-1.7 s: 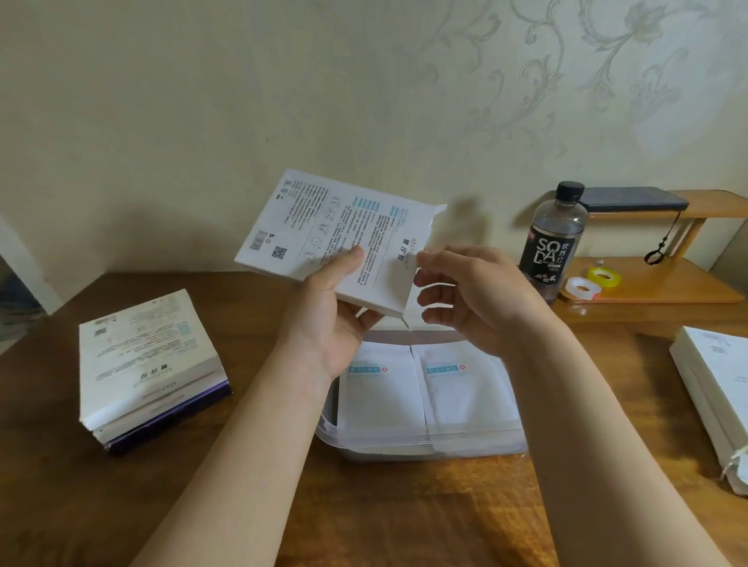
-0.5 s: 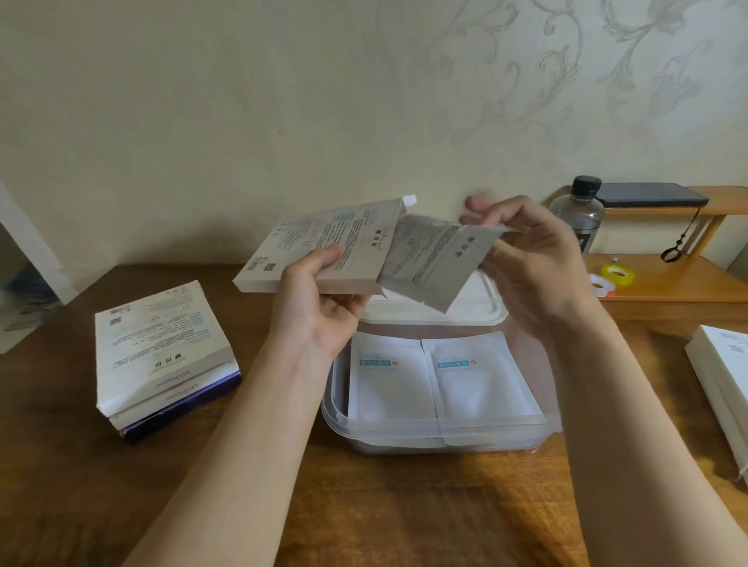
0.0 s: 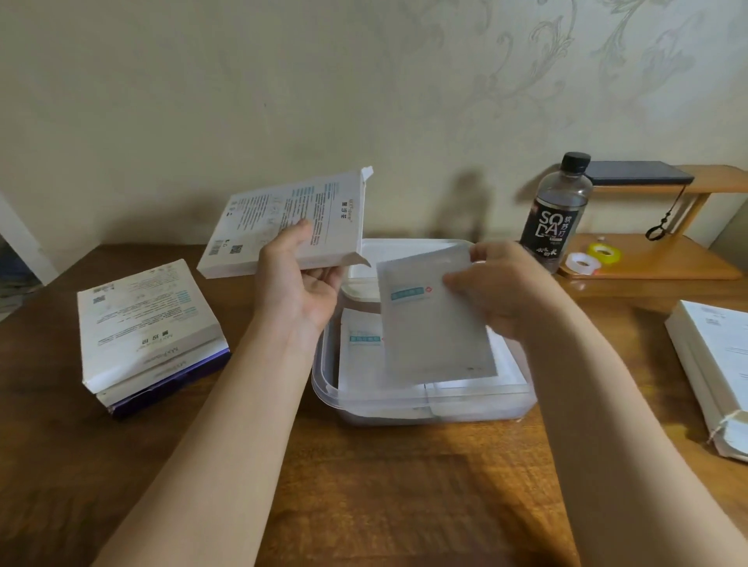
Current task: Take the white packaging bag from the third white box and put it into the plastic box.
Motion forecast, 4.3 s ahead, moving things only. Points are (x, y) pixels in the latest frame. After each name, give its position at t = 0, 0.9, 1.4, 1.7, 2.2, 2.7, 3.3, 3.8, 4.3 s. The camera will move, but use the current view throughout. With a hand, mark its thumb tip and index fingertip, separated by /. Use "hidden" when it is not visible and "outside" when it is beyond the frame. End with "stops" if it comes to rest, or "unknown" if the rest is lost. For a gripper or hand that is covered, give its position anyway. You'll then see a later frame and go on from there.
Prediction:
white printed cardboard box: (290, 222) (296, 221) (297, 220) (298, 220) (298, 219) (302, 217) (341, 210) (369, 217) (331, 221)
white sachet with teal label: (432, 316) (386, 353) (380, 358) stops
left hand: (318, 222)/(303, 215) (327, 224)/(316, 216) (327, 222)/(317, 213) (328, 222)/(319, 214) (328, 222)/(320, 213) (333, 221)/(326, 210) (367, 223)/(359, 197) (385, 229)/(386, 205) (356, 228)/(351, 206)
right hand: (441, 283)/(442, 273) (408, 356)/(418, 326) (373, 389)/(354, 320) (372, 390)/(351, 323) (394, 388)/(360, 308) (393, 396)/(365, 317) (415, 233)/(414, 243) (416, 239)/(415, 246) (421, 223)/(449, 244)

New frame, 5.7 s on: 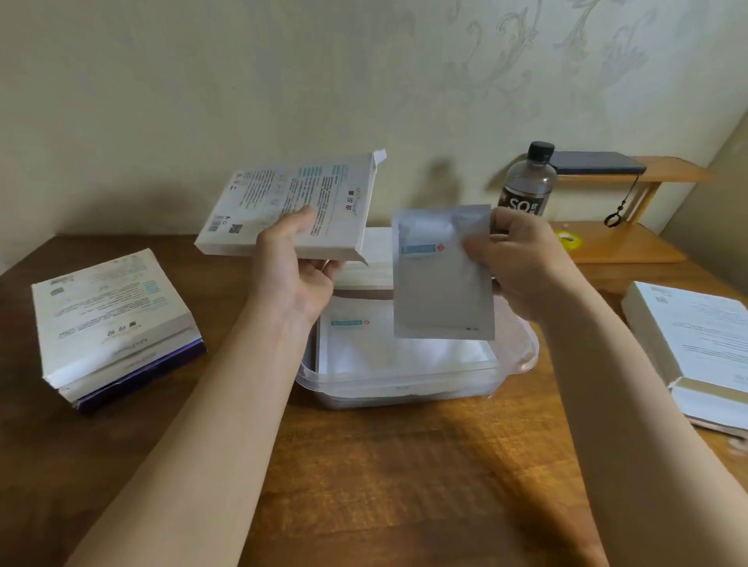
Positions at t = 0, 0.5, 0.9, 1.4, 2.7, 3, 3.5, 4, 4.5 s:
white printed cardboard box: (293, 207) (305, 208) (306, 208) (308, 208) (311, 207) (313, 202) (324, 208) (303, 223) (259, 215)
white sachet with teal label: (442, 272) (438, 323) (436, 336) stops
white sachet with teal label: hidden hidden hidden hidden hidden hidden hidden (370, 206) (423, 216)
left hand: (324, 212)/(307, 197) (334, 212)/(322, 198) (333, 214)/(325, 197) (333, 214)/(321, 195) (332, 212)/(327, 193) (334, 208)/(329, 187) (334, 209)/(335, 198) (320, 224)/(318, 217) (282, 215)/(270, 209)
right hand: (462, 237)/(456, 232) (456, 282)/(454, 281) (425, 325)/(412, 284) (436, 372)/(394, 304) (407, 297)/(400, 255) (385, 227)/(377, 225) (395, 237)/(364, 221) (393, 235)/(400, 230) (443, 183)/(452, 179)

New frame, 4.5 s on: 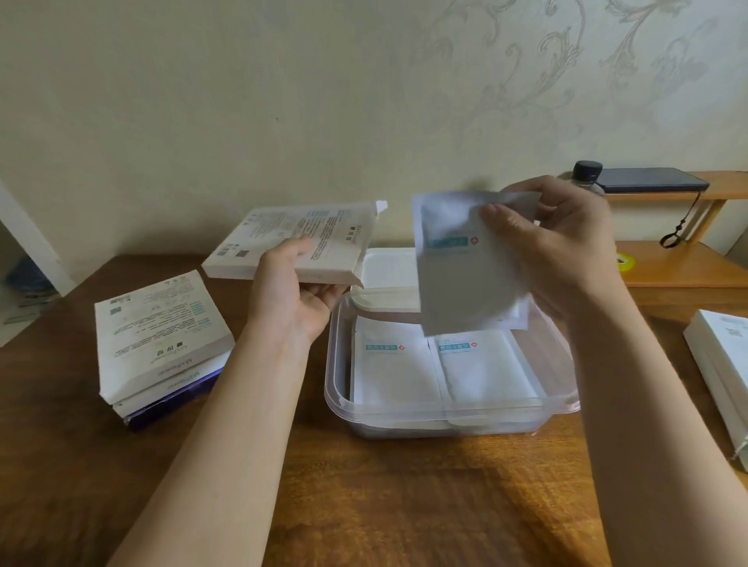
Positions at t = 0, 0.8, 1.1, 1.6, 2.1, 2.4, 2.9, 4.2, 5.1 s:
white printed cardboard box: (298, 241) (321, 230) (322, 228) (322, 231) (348, 229) (392, 218) (559, 238) (320, 248) (340, 250)
white sachet with teal label: (472, 263) (402, 354) (396, 369) stops
white sachet with teal label: hidden hidden hidden hidden hidden hidden hidden (482, 315) (477, 361)
left hand: (320, 240)/(308, 235) (339, 232)/(335, 225) (339, 230)/(334, 223) (339, 233)/(334, 224) (356, 231)/(360, 221) (351, 212)/(382, 226) (479, 208)/(526, 222) (322, 248)/(321, 245) (340, 250)/(335, 239)
right hand: (484, 209)/(494, 206) (422, 342)/(424, 318) (410, 360)/(410, 299) (380, 401)/(356, 332) (380, 401)/(357, 330) (434, 306)/(427, 260) (697, 277)/(638, 251) (500, 261)/(494, 269) (437, 381)/(426, 325)

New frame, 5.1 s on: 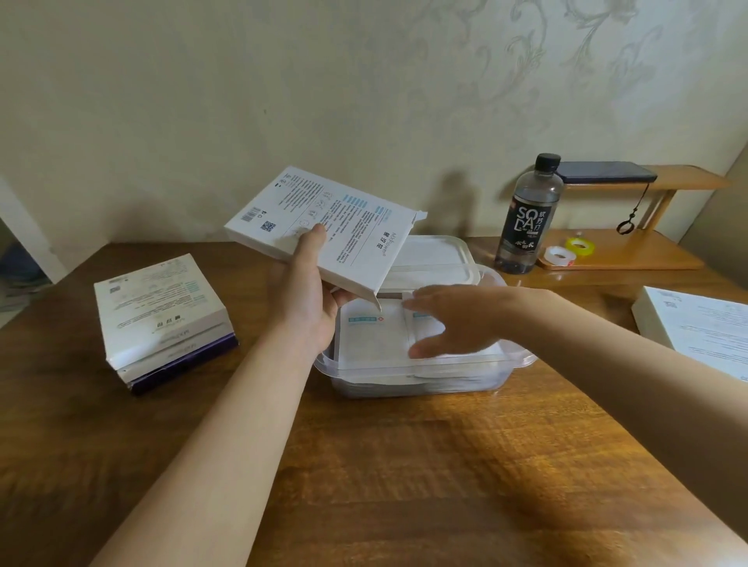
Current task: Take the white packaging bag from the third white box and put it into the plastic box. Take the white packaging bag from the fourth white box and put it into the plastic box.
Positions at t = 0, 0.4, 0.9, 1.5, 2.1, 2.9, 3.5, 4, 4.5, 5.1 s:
white printed cardboard box: (324, 229) (325, 233) (326, 233) (467, 218) (684, 299) (666, 329) (673, 314) stops
white printed cardboard box: (159, 306) (159, 306) (159, 306) (159, 306) (159, 306) (159, 306) (159, 306) (159, 306) (181, 303) (183, 291)
left hand: (324, 229)/(320, 221) (324, 230)/(318, 220) (327, 231)/(320, 222) (480, 196)/(510, 211) (738, 292)/(713, 313) (699, 326)/(681, 353) (615, 258)/(604, 303) (174, 269)/(193, 279) (104, 313)/(107, 322) (119, 315)/(114, 311)
right hand: (411, 347)/(403, 300) (447, 367)/(417, 305) (460, 361)/(417, 303) (630, 199)/(598, 216) outside outside (739, 276)/(705, 292) (322, 261)/(312, 276) (207, 300)/(201, 298) (207, 288)/(206, 275)

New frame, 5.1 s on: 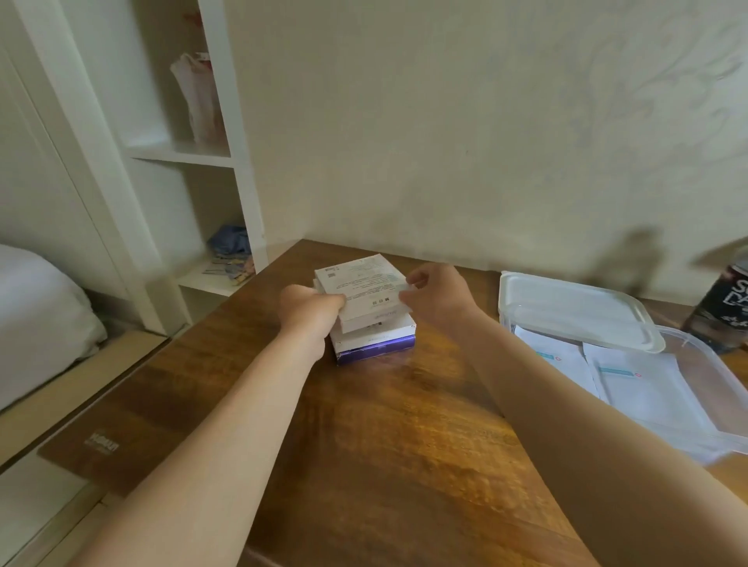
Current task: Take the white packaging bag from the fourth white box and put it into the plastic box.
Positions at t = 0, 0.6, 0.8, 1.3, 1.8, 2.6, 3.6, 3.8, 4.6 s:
white printed cardboard box: (365, 290) (500, 256) (535, 262) (535, 267) (505, 253) (500, 247) (531, 269) (531, 270) (551, 281)
left hand: (342, 299)/(338, 295) (552, 277)/(545, 253) (597, 283)/(588, 259) (590, 282)/(590, 265) (555, 261)/(548, 242) (557, 262)/(548, 238) (573, 262)/(588, 263) (564, 260)/(574, 273) (564, 269)/(566, 273)
right hand: (408, 293)/(407, 282) (593, 293)/(573, 276) (615, 306)/(600, 290) (610, 298)/(602, 296) (621, 285)/(614, 286) (654, 278)/(644, 267) (637, 310)/(628, 269) (635, 311)/(635, 264) (671, 256)/(687, 257)

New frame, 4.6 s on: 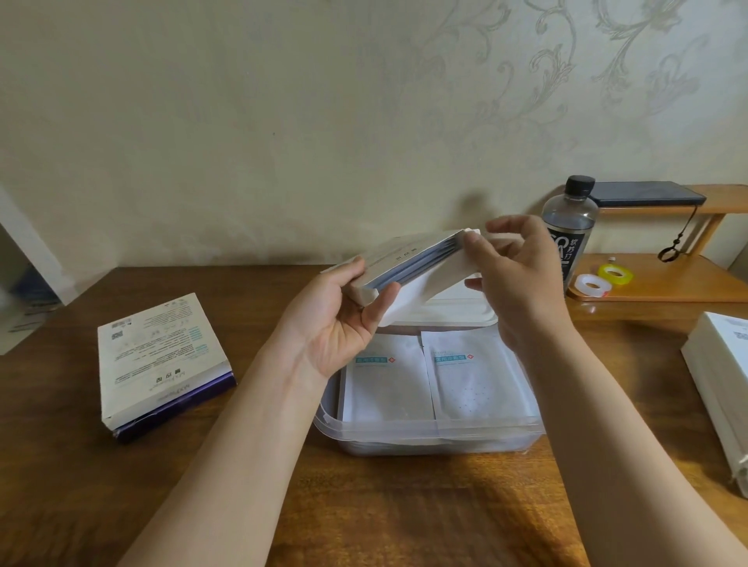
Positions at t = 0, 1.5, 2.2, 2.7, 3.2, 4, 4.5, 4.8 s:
white printed cardboard box: (403, 262) (339, 245) (367, 247) (349, 251) (354, 255) (317, 250) (310, 255) (298, 257)
white sachet with teal label: hidden hidden hidden (416, 265) (422, 269) (413, 259) (423, 250) (432, 303)
left hand: (369, 261)/(383, 262) (352, 248)/(362, 233) (393, 262)/(401, 244) (389, 261)/(380, 242) (402, 261)/(395, 246) (374, 271)/(361, 254) (361, 271)/(338, 251) (355, 268)/(335, 254)
right hand: (467, 228)/(482, 226) (369, 294)/(376, 296) (424, 271)/(437, 288) (409, 254)/(439, 283) (409, 264)/(419, 282) (451, 256)/(439, 264) (473, 237)/(465, 231) (461, 270)/(459, 274)

